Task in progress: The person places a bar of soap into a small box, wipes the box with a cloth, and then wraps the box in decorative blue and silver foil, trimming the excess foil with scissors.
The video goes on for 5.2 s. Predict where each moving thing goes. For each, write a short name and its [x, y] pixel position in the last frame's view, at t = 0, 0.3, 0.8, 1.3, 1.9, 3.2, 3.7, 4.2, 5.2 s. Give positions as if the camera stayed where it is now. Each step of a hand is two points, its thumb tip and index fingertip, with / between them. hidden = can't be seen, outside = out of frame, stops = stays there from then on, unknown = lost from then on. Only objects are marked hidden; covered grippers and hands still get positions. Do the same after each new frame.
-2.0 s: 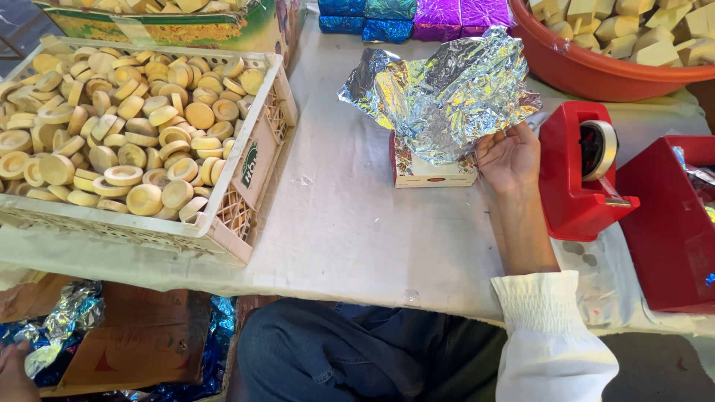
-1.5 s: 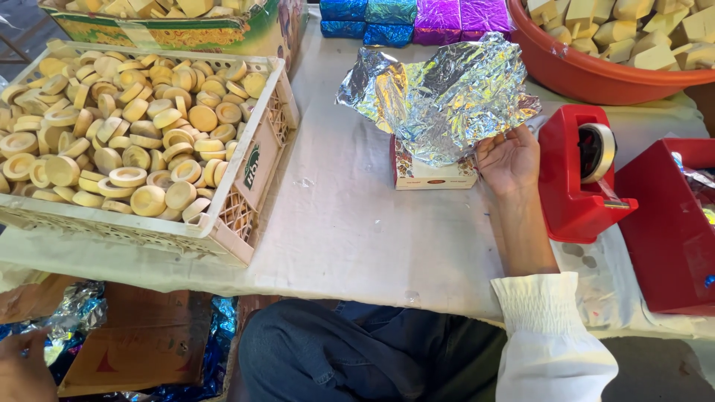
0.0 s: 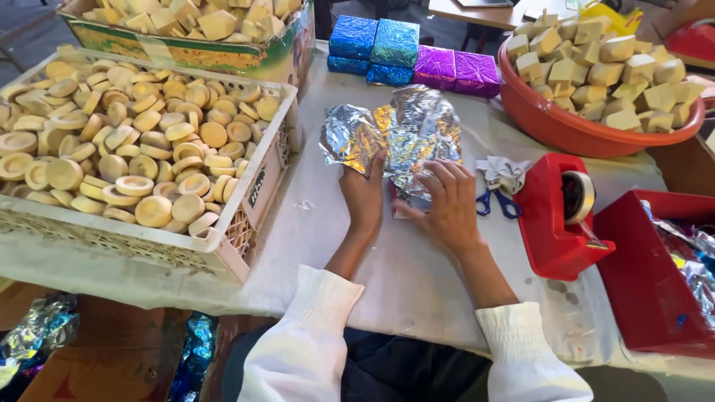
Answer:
blue and silver foil sheet: [400, 136] [411, 142] [432, 151] [426, 157] [427, 156] [439, 158] [448, 160] stops
left hand: [380, 152]/[367, 147] [382, 150]/[360, 138] [422, 184]/[422, 176] [414, 184]/[413, 182] [420, 185]/[417, 181] [409, 172]/[401, 177] [412, 173]/[409, 172] [409, 167]/[395, 148] [237, 125]/[228, 106]
right hand: [407, 202]/[433, 170] [443, 187]/[440, 176] [449, 188]/[441, 175] [440, 193]/[439, 187] [441, 194]/[432, 184] [428, 200]/[430, 193] [427, 187]/[436, 189] [432, 180]/[442, 182] [436, 174]/[447, 176]

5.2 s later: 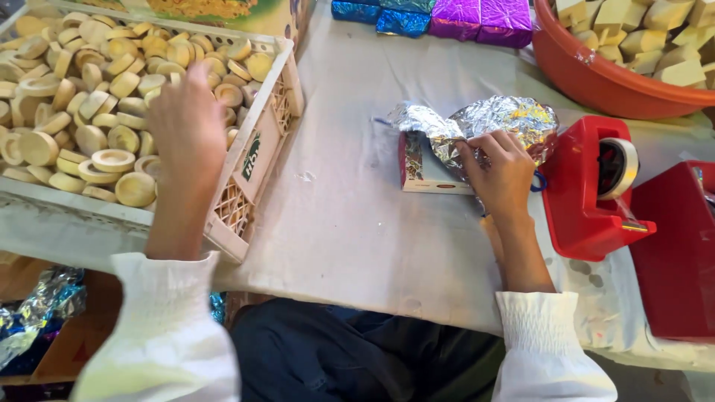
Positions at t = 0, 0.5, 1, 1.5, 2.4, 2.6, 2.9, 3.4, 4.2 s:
blue and silver foil sheet: [480, 125] [483, 122] [434, 138] [406, 116] [455, 163] [475, 164] [486, 191] [507, 207] [505, 212]
small cardboard box: [436, 165] [436, 165] [436, 165] [464, 163] [560, 89] [584, 82] [548, 98] [510, 119] [481, 138]
left hand: [225, 85]/[212, 62] [252, 44]/outside [388, 162]/[404, 144] [399, 201]/[399, 135] [394, 175]/[419, 155] [427, 195]/[427, 159] [463, 177]/[433, 169] [469, 212]/[445, 139] [446, 134]/[438, 127]
right hand: [458, 144]/[471, 146] [458, 141]/[471, 141] [494, 134]/[509, 101] [476, 201]/[480, 125] [576, 115]/[556, 107] [614, 109]/[562, 100] [601, 109]/[533, 112] [566, 115]/[508, 125] [531, 130]/[498, 137]

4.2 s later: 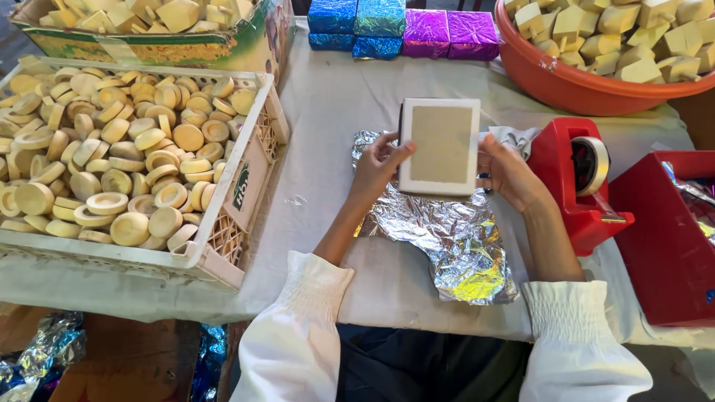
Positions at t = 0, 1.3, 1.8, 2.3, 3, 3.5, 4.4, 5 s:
blue and silver foil sheet: [433, 214] [433, 214] [433, 214] [433, 214] [433, 214] [338, 177] [369, 172] [381, 170]
small cardboard box: [439, 147] [405, 155] stops
blue-handled scissors: [497, 175] [497, 175] [481, 186] [510, 211] [489, 245] [445, 285] [422, 255] [414, 248]
left hand: [411, 147]/[406, 141] [391, 187]/[374, 155] [342, 127]/[347, 87] [351, 217]/[305, 169] [349, 224]/[319, 170] [350, 221]/[316, 172] [345, 227]/[319, 172] [345, 225]/[320, 170]
right hand: [490, 135]/[463, 144] [503, 149]/[506, 143] [482, 188]/[495, 176] [505, 240]/[544, 226] [513, 267]/[495, 272] [463, 297]/[466, 321] [441, 266]/[441, 282] [421, 258]/[436, 279]

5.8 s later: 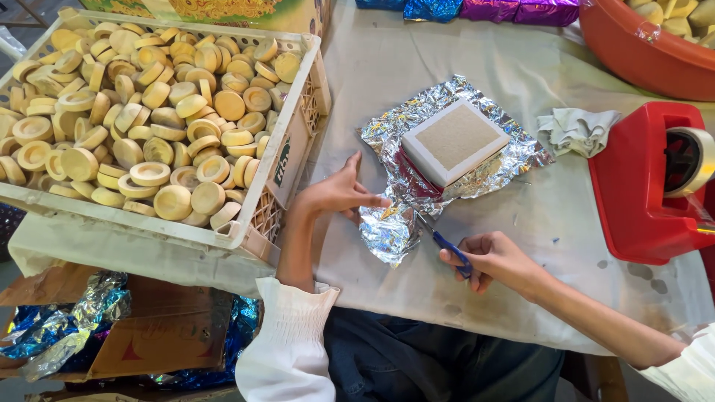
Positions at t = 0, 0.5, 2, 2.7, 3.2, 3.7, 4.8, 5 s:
blue and silver foil sheet: [446, 185] [448, 184] [441, 169] stops
blue-handled scissors: [440, 240] [427, 223] [605, 161] [589, 160] stops
small blue and silver foil scrap: hidden [390, 227] [406, 219] [491, 132] [494, 133] [499, 135] [490, 135] [487, 129]
left hand: [384, 210]/[354, 154] [390, 201]/[352, 149] [426, 179]/[437, 139] [481, 125]/[470, 87] [483, 130]/[485, 100] [492, 144]/[504, 125] [490, 149]/[500, 124] [485, 138]/[480, 124]
right hand: [446, 254]/[459, 271] [433, 231]/[448, 256] [545, 176]/[550, 170] [487, 128]/[485, 121] [522, 112]/[492, 112] [501, 133]/[501, 119] [507, 134]/[500, 124] [499, 131]/[493, 123]

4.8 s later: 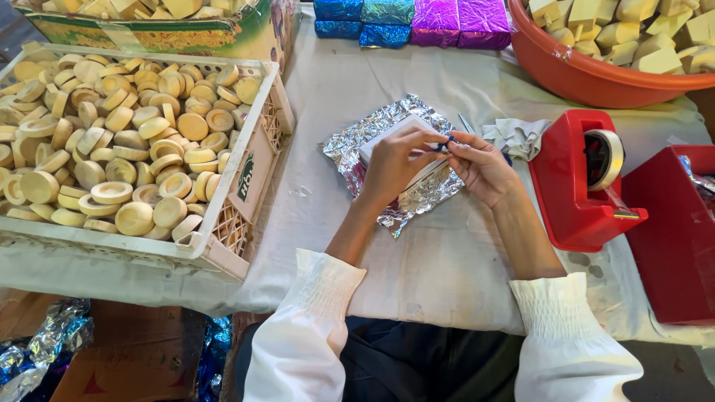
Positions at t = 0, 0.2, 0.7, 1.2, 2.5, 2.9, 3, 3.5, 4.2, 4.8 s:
small cardboard box: [399, 145] [399, 145] [399, 145] [399, 145] [399, 145] [399, 145] [399, 145] [384, 152] [386, 147] [388, 147]
blue-handled scissors: [494, 148] [494, 148] [494, 148] [494, 148] [494, 148] [466, 143] [466, 141] [479, 149] [494, 158] [494, 158]
small blue and silver foil scrap: [442, 144] [440, 139] [443, 136] [332, 292] hidden hidden hidden hidden hidden hidden
left hand: [442, 155]/[447, 133] [437, 147]/[433, 135] [438, 147]/[441, 132] [286, 329]/[293, 308] [92, 379]/[97, 375] [243, 400]/outside [284, 383]/[281, 381] [428, 211]/[412, 153] [398, 177]/[398, 167] [382, 194]/[389, 170]
right hand: [459, 144]/[452, 135] [451, 140]/[445, 134] [452, 137]/[452, 129] [446, 139]/[443, 134] [468, 130]/[469, 121] [461, 148]/[466, 135] [459, 151]/[466, 136] [471, 141]/[465, 127] [415, 179]/[430, 157] [418, 170]/[421, 155]

